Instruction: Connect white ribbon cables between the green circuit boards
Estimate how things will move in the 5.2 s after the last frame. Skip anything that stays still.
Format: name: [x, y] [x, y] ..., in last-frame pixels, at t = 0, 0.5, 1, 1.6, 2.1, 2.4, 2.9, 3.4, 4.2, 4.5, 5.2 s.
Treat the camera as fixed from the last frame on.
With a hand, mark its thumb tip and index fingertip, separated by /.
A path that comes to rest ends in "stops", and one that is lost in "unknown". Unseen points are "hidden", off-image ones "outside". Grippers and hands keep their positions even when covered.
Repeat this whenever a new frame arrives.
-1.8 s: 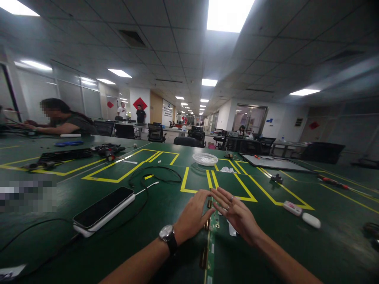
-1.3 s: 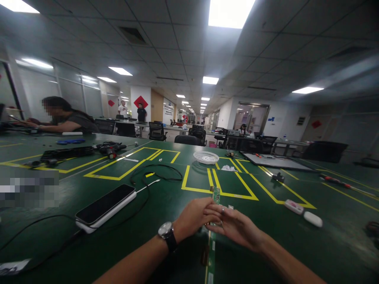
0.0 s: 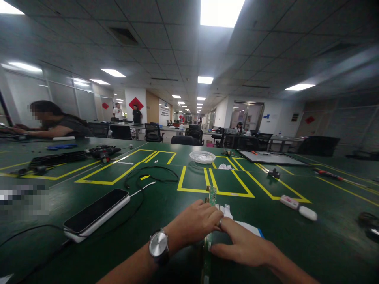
long green circuit board: [209, 234] [209, 234] [209, 234] [209, 234] [209, 234] [209, 234] [209, 234] [206, 220] [219, 199] stops
left hand: [222, 228]/[219, 223] [216, 225]/[228, 215] [213, 221]/[221, 214] [219, 229]/[224, 222] [216, 227]/[217, 224] [215, 220]/[221, 214] [195, 196]/[202, 189] [199, 199]/[204, 195] [198, 202]/[201, 198] [198, 204]/[201, 199] [199, 205]/[202, 197]
right hand: [212, 254]/[200, 232] [211, 251]/[196, 222] [213, 237]/[197, 220] [211, 244]/[197, 234] [215, 241]/[202, 234] [217, 230]/[203, 218] [228, 196]/[217, 194] [225, 200]/[218, 196] [239, 194]/[236, 196] [244, 194]/[242, 197] [248, 192]/[245, 189]

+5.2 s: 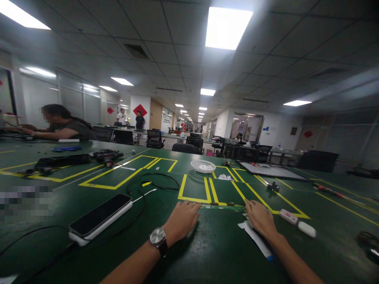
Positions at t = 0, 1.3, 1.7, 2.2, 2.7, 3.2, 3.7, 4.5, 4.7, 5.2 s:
long green circuit board: [218, 207] [205, 241] [205, 243] [204, 241] [202, 240] [202, 228] [220, 204] stops
white ribbon cable with blue tip: [256, 238] [251, 242] [236, 249] [231, 246] [230, 244] [236, 239] [233, 227] [238, 233] stops
left hand: [199, 214]/[202, 207] [208, 235]/[212, 221] [208, 236]/[212, 221] [207, 236]/[212, 223] [206, 236]/[213, 223] [204, 214]/[208, 207] [205, 217]/[208, 208] [204, 222]/[207, 210] [204, 223]/[207, 210] [203, 219]/[206, 207]
right hand: [247, 204]/[244, 201] [236, 220]/[233, 219] [219, 223]/[217, 224] [215, 222]/[213, 223] [215, 223]/[215, 223] [219, 212]/[212, 211] [228, 208]/[233, 207] [228, 214]/[234, 206] [228, 217]/[234, 206] [227, 211]/[229, 205]

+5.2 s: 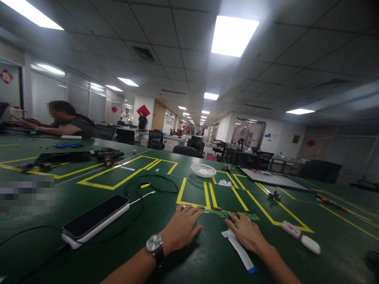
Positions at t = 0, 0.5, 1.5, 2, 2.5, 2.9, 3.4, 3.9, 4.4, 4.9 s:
long green circuit board: [217, 211] [201, 240] [199, 242] [200, 243] [199, 244] [201, 243] [207, 224] [216, 214] [217, 215] [208, 221]
white ribbon cable with blue tip: [240, 250] [240, 250] [231, 265] [232, 265] [233, 262] [234, 261] [236, 256] [243, 254] stops
left hand: [202, 227]/[206, 214] [203, 238]/[208, 223] [205, 243]/[210, 232] [205, 243]/[210, 232] [203, 247]/[211, 234] [204, 246]/[211, 233] [204, 225]/[206, 220] [205, 229]/[205, 223] [206, 229]/[205, 222] [204, 226]/[205, 221]
right hand: [227, 219]/[229, 213] [214, 236]/[208, 228] [218, 234]/[220, 236] [216, 232]/[216, 232] [214, 232]/[216, 233] [214, 229]/[214, 230] [218, 219]/[215, 216] [225, 217]/[232, 213] [226, 220]/[233, 212] [220, 225]/[218, 215]

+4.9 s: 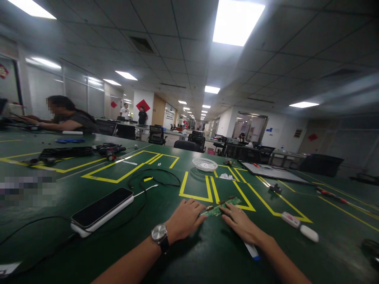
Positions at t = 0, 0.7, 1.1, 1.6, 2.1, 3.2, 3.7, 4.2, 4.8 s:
long green circuit board: [210, 212] [202, 232] [201, 233] [201, 232] [201, 234] [225, 203] [226, 203] [226, 203] [203, 228]
white ribbon cable with blue tip: [248, 245] [244, 241] [238, 252] [233, 253] [237, 247] [241, 228] [242, 233] stops
left hand: [206, 217]/[207, 212] [206, 227]/[212, 221] [206, 227]/[212, 221] [206, 226]/[212, 222] [203, 227]/[213, 225] [204, 220]/[208, 215] [205, 224]/[207, 218] stops
right hand: [222, 216]/[219, 207] [234, 217]/[233, 216] [221, 221]/[222, 223] [219, 221]/[219, 220] [217, 220]/[221, 224] [236, 205]/[237, 208] [231, 210]/[241, 205] [232, 208]/[235, 204] [218, 231]/[212, 225]

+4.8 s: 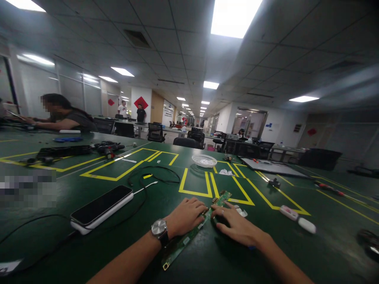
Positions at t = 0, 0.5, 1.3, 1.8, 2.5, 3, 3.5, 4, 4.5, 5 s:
long green circuit board: [203, 223] [201, 228] [201, 228] [202, 229] [202, 225] [227, 198] [229, 197] [229, 197] [217, 199] [202, 222]
white ribbon cable with blue tip: [245, 227] [242, 231] [234, 250] [233, 245] [233, 246] [230, 221] [234, 233] stops
left hand: [205, 219]/[208, 213] [207, 224]/[207, 220] [205, 225]/[206, 220] [206, 225]/[211, 218] [207, 217]/[210, 216] [205, 212]/[206, 211] [206, 220]/[206, 215] [206, 221]/[207, 215] [202, 207]/[203, 202] [206, 223]/[213, 214]
right hand: [218, 225]/[212, 220] [234, 209]/[235, 208] [221, 216]/[221, 215] [220, 216]/[220, 216] [217, 211]/[211, 209] [238, 200]/[237, 206] [234, 205]/[241, 203] [232, 207]/[238, 201] [227, 205]/[226, 203] [228, 205]/[227, 205]

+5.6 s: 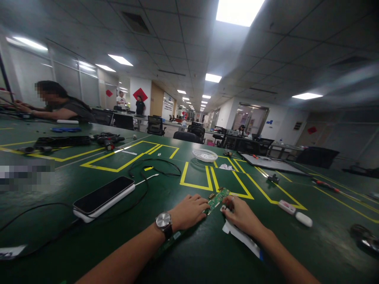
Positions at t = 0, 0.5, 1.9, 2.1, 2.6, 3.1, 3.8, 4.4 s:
long green circuit board: [203, 215] [203, 218] [203, 216] [202, 215] [230, 192] [229, 191] [229, 191] [207, 217]
white ribbon cable with blue tip: [243, 237] [229, 241] [233, 238] [226, 241] [242, 217] [247, 219] stops
left hand: [207, 216]/[212, 210] [207, 216]/[212, 210] [205, 216]/[212, 212] [207, 214]/[212, 210] [207, 206]/[210, 201] [209, 211]/[209, 206] [209, 210]/[210, 205] [210, 219]/[215, 211]
right hand: [224, 209]/[223, 205] [221, 209]/[222, 207] [222, 203]/[221, 206] [220, 203]/[213, 200] [238, 193]/[240, 198] [231, 197]/[243, 194] [232, 198]/[234, 193] [221, 208]/[217, 199]

